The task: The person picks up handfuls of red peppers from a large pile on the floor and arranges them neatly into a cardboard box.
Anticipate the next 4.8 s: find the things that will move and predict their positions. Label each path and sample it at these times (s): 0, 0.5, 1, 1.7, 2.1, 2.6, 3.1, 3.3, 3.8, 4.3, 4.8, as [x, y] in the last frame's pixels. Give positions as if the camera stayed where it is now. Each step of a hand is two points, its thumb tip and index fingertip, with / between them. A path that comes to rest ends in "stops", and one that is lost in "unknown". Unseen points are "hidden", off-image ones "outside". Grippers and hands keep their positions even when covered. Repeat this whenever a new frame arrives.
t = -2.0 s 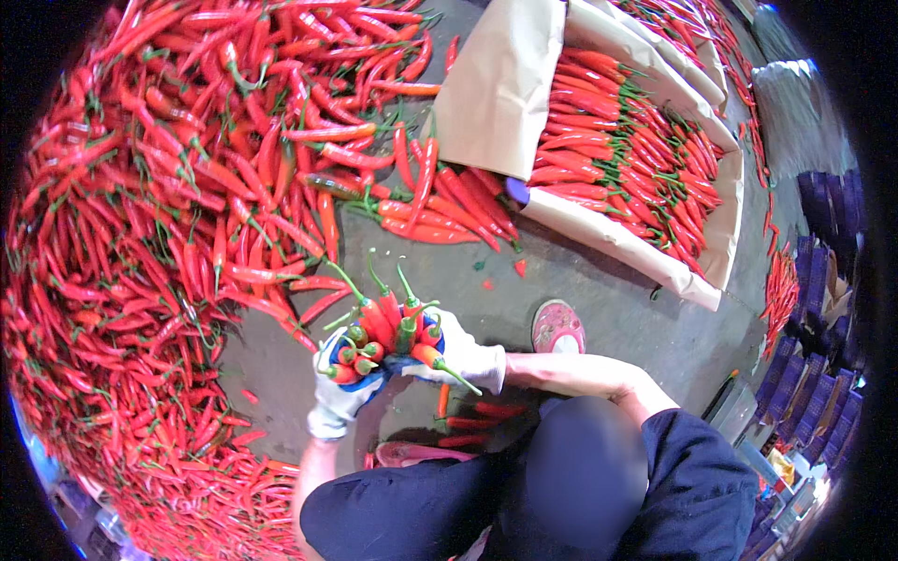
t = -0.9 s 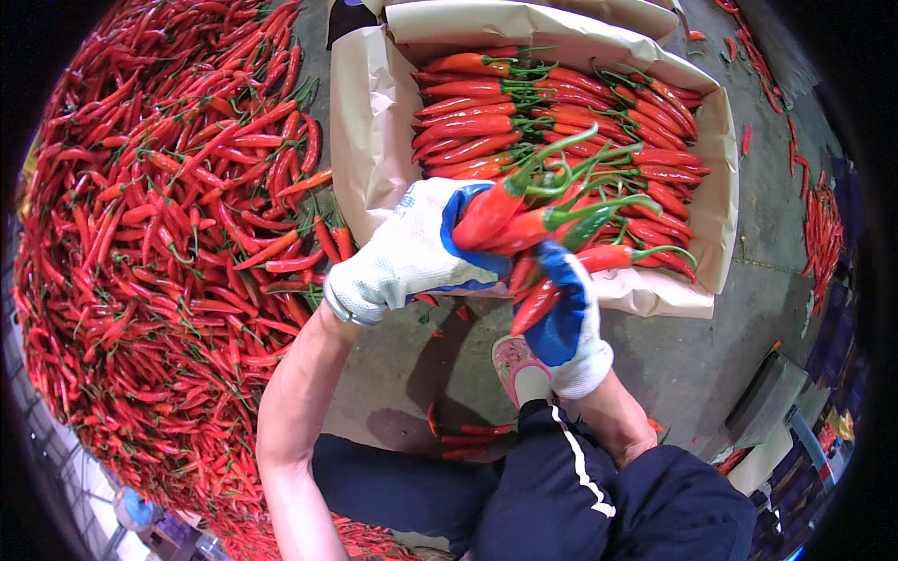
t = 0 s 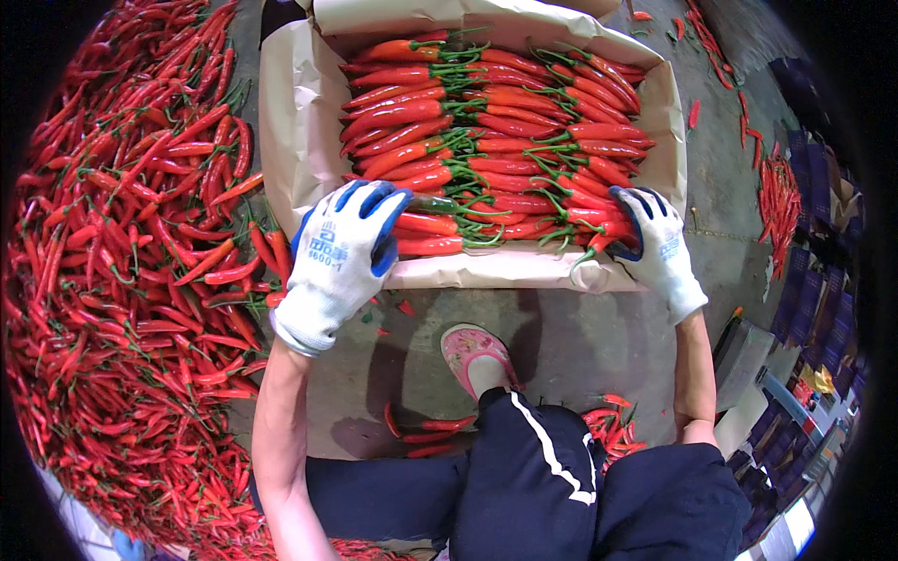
bunch of red peppers with one green pepper: [418, 224] [420, 227] [416, 227] [427, 223] [429, 220] [400, 227] [400, 227] [400, 227] hidden hidden hidden
bunch of red peppers: [603, 222] [598, 222] [604, 219] [604, 219] [590, 202] [543, 226] hidden hidden hidden hidden hidden
left hand: [385, 241]/[405, 194] [397, 237]/[408, 220] [407, 257]/[401, 198] [416, 231]/[395, 187] [423, 229]/[402, 186] [320, 371]/[321, 346] [406, 434]/[404, 421] [310, 411]/[295, 402] [278, 393]/[272, 390] [298, 408]/[283, 397] [286, 434]/[278, 430]
right hand: [622, 243]/[619, 195] [624, 259]/[624, 241] [654, 209]/[654, 184] [653, 211]/[656, 202] [591, 221]/[592, 198] [533, 293]/[526, 260] [411, 411]/[391, 391] [369, 410]/[359, 392] [279, 383]/[269, 359] [324, 373]/[301, 375] [319, 391]/[287, 383]

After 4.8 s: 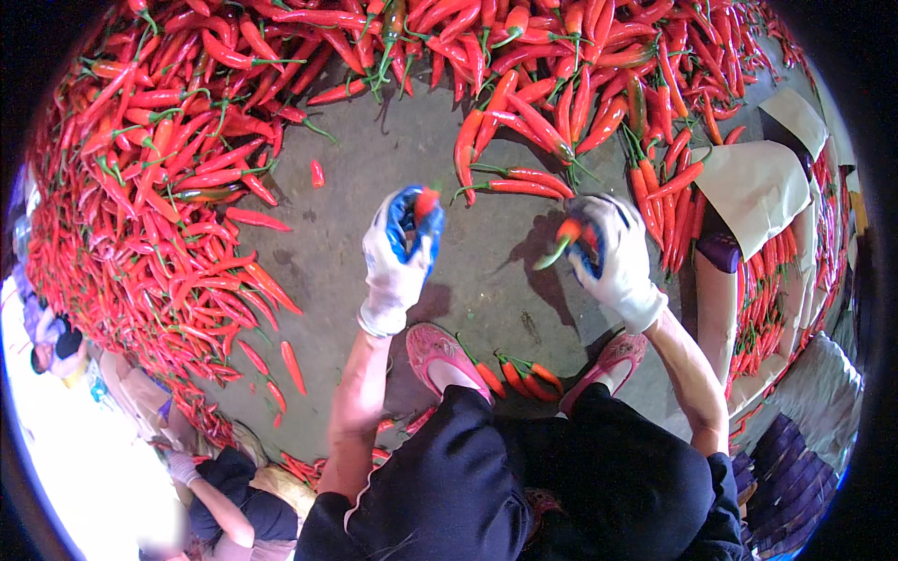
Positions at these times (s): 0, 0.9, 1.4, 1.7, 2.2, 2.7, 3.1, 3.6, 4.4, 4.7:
handful of red chili peppers: [425, 205] [471, 155] [414, 204] [438, 223] [417, 216] [496, 110] [460, 183] [450, 168] [430, 228] [436, 213]
handful of red chili peppers: [572, 233] [554, 174] [583, 237] [552, 304] [550, 268] [562, 243] [610, 229] [591, 229] [610, 233] [546, 233]
curved red pepper: hidden [511, 179] [511, 179] [511, 179] [501, 296] [496, 327] stops
orange-red pepper: [540, 126] [540, 126] [540, 126] [540, 126] [540, 126] [523, 218] [499, 338] stops
long red pepper: hidden hidden hidden hidden hidden hidden [526, 117] [526, 117] [526, 117] [510, 243]
left hand: [436, 215]/[423, 196] [483, 171]/[464, 157] [433, 194]/[429, 193] [446, 234]/[428, 217] [430, 217]/[430, 206] [511, 126]/[484, 106] [477, 200]/[460, 195] [475, 174]/[473, 163] [450, 231]/[448, 206] [455, 212]/[455, 192]
right hand: [571, 249]/[577, 207] [547, 189]/[570, 151] [564, 242]/[568, 209] [543, 322]/[539, 295] [538, 284]/[537, 254] [553, 257]/[564, 225] [589, 216]/[594, 207] [565, 222]/[575, 206] [589, 213]/[591, 206] [535, 242]/[541, 207]

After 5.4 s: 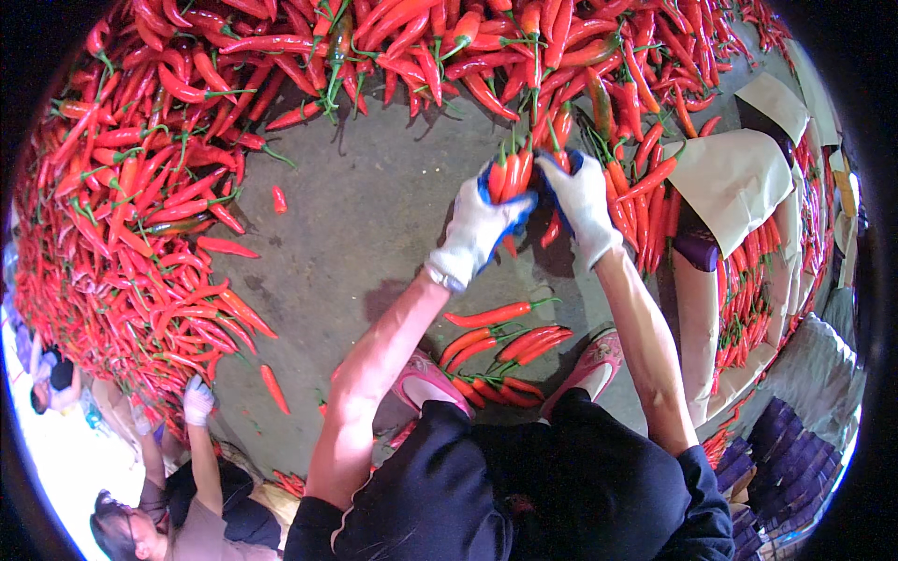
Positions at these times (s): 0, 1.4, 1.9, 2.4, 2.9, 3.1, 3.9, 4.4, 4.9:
handful of red chili peppers: [509, 180] [485, 289] [501, 353] [403, 120] [423, 62] [432, 178] [352, 230] [406, 206] [441, 229]
handful of red chili peppers: [558, 175] [588, 199] [516, 268] [562, 141] [507, 116] [494, 201] [508, 262] [535, 250] [495, 220]
left hand: [534, 196]/[526, 179] [467, 299]/[491, 268] [487, 366]/[494, 337] [435, 146]/[411, 107] [430, 86]/[402, 46] [445, 196]/[423, 151] [381, 224]/[370, 215] [421, 226]/[397, 196] [464, 244]/[458, 221]
right hand: [536, 159]/[548, 162] [574, 192]/[577, 168] [527, 283]/[523, 247] [552, 107]/[539, 110] [472, 91]/[471, 82] [478, 216]/[473, 197] [523, 270]/[506, 234] [553, 260]/[542, 228] [476, 224]/[472, 204]

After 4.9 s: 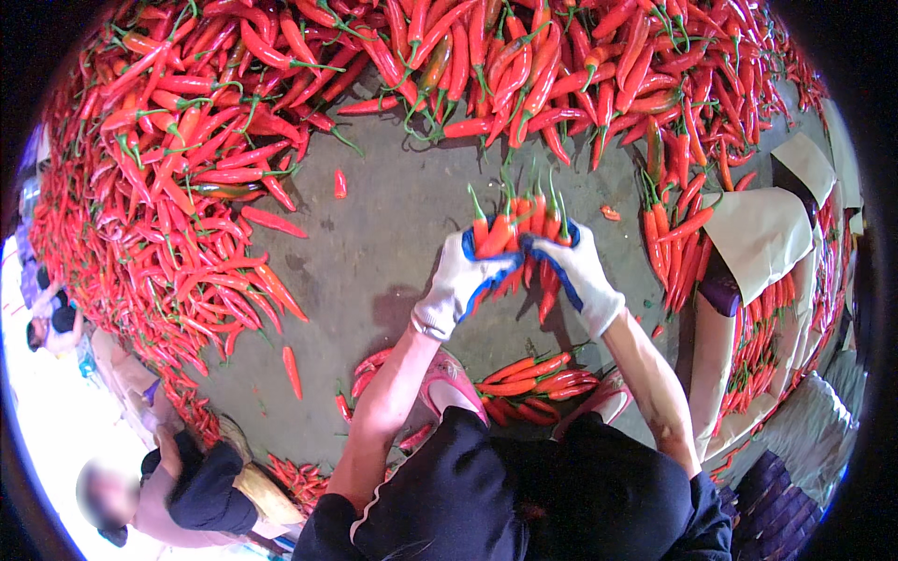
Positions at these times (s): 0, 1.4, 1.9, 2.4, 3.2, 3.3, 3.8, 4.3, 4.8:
handful of red chili peppers: [495, 241] [511, 281] [530, 256] [490, 244] [526, 278] [531, 279] [517, 254] [660, 274] [764, 362]
handful of red chili peppers: [547, 241] [568, 251] [602, 307] [569, 303] [586, 290] [584, 296] [547, 269] [671, 294] [768, 363]
left hand: [515, 259]/[512, 236] [534, 294]/[530, 263] [504, 276]/[526, 223] [478, 260]/[477, 215] [545, 302]/[544, 252] [550, 289]/[550, 244] [535, 273]/[530, 240] [647, 320]/[655, 275] [757, 388]/[758, 373]
right hand: [530, 242]/[527, 222] [564, 271]/[565, 224] [612, 307]/[593, 284] [573, 299]/[565, 289] [557, 308]/[573, 265] [553, 309]/[573, 262] [537, 294]/[555, 247] [654, 322]/[665, 279] [763, 384]/[767, 366]

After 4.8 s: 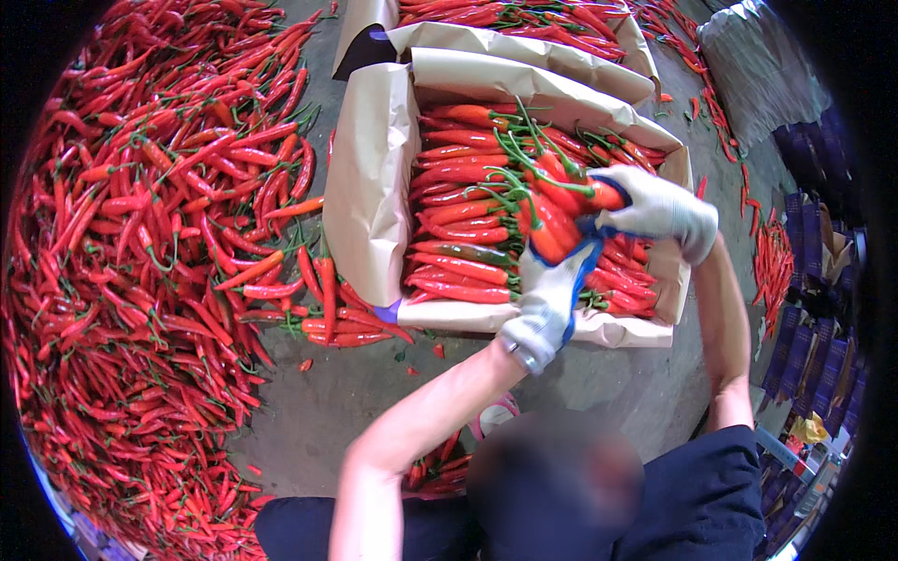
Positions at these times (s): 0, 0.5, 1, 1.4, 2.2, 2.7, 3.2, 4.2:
handful of red chili peppers: [547, 224] [558, 178] stops
handful of red chili peppers: [578, 189] [569, 149] [568, 152] [555, 143] [560, 138] stops
left hand: [596, 238]/[580, 219] [563, 198]/[567, 206] [577, 243]/[584, 242] [529, 263]/[528, 230] unknown
right hand: [595, 225]/[584, 191] [606, 147]/[603, 123] [588, 169]/[584, 135] [553, 150]/[554, 112] [533, 196]/[544, 149] [622, 183]/[619, 166] [560, 229]/[562, 202] [540, 278]/[534, 252]

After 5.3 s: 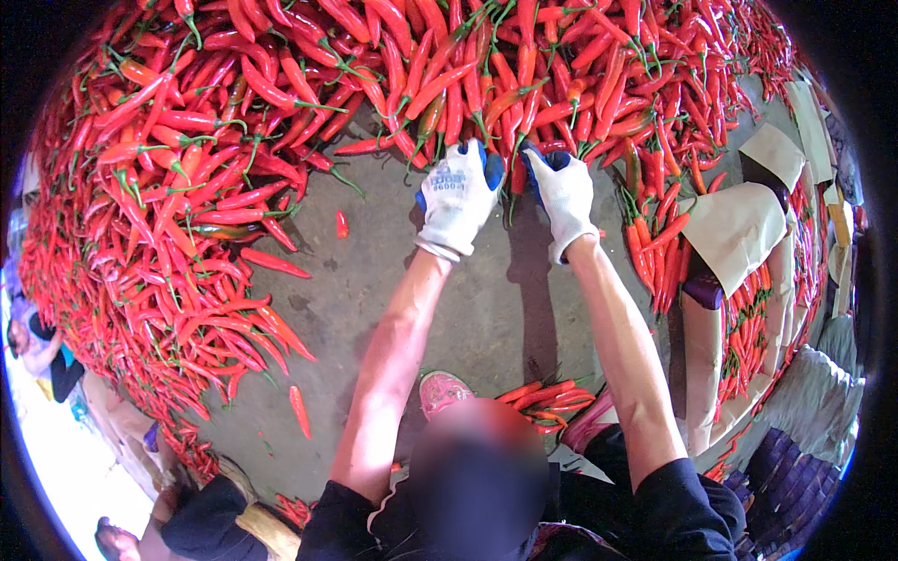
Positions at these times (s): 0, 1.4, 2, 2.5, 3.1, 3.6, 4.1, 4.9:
tapered red pepper: [404, 143] [404, 143] [404, 143] [421, 194] [443, 262] [452, 257] [384, 185] [421, 275]
thin red pepper: hidden [492, 254] [492, 254] [492, 254] [512, 288] [512, 217] [542, 365] [542, 365]
curved dark red pepper: hidden [482, 197] [482, 197] [482, 197] [482, 197] [487, 202] [513, 346] [513, 346]
slim red pepper: hidden [508, 231] [533, 303] [525, 338] [519, 371] stops
left hand: [499, 166]/[476, 158] [467, 224]/[459, 199] [454, 234]/[467, 203] [456, 244]/[467, 221] [411, 240]/[432, 221] [409, 254]/[426, 237] [361, 181]/[364, 167] [396, 257]/[414, 245]
right hand: [528, 152]/[540, 172] [511, 244]/[526, 211] [537, 329]/[539, 306] [545, 340]/[539, 304] [525, 306]/[521, 273] [514, 237]/[524, 202] [480, 244]/[476, 210] [504, 263]/[494, 253]

